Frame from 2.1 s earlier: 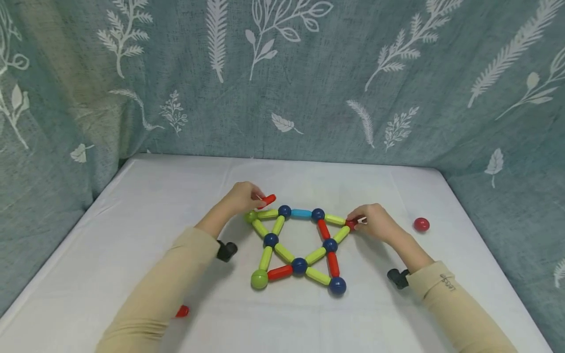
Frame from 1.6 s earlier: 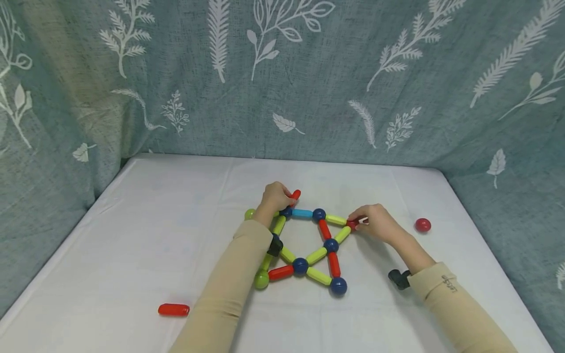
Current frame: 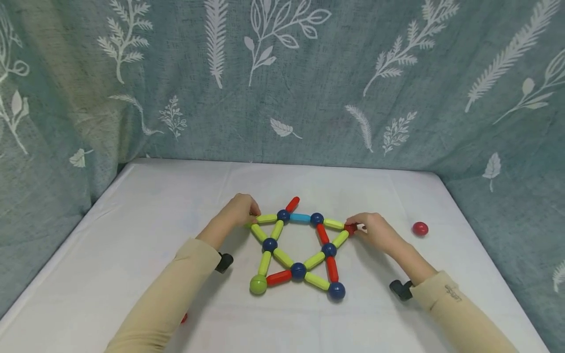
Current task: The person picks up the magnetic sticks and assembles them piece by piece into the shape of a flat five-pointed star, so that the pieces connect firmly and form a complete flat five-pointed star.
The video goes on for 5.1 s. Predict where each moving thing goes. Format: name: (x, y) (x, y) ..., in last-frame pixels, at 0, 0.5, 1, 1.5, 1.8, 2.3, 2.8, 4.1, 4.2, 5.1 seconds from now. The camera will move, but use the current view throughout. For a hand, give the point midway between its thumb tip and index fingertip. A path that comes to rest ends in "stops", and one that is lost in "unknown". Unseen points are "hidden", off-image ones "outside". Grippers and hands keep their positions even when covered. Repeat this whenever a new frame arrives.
red magnetic stick: (292, 205) (292, 205) (292, 205) (286, 206) (271, 211) (257, 228) stops
red magnetic stick: (184, 318) (184, 318) (184, 318) (184, 318) (184, 318) (184, 318) (184, 318) (210, 254) (225, 238) (266, 216)
left hand: (249, 217) (248, 218) (247, 219) (243, 226) (235, 246) (244, 280) (242, 275) (204, 253) (217, 238) (257, 214)
right hand: (338, 228) (335, 250) (327, 285) (331, 280) (338, 261) (339, 230) (338, 225) stops

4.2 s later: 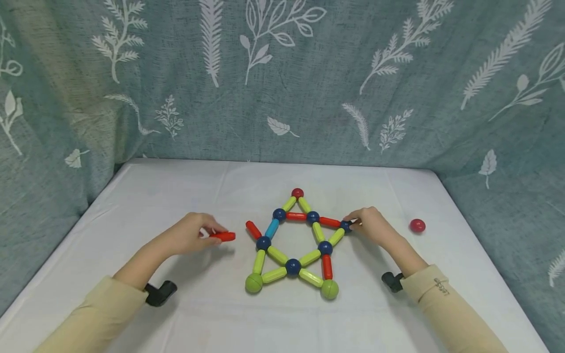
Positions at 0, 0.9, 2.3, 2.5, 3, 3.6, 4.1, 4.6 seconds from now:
red magnetic stick: (254, 230) (254, 230) (255, 229) (258, 224) (278, 208) (291, 207) stops
red magnetic stick: (222, 236) (263, 214) (264, 214) (268, 212) (294, 204) (308, 208) stops
left hand: (215, 237) (254, 213) (250, 280) (245, 272) (238, 238) (240, 223) stops
right hand: (336, 223) (335, 223) (336, 224) (338, 231) (338, 269) (326, 292) (359, 250) (399, 219)

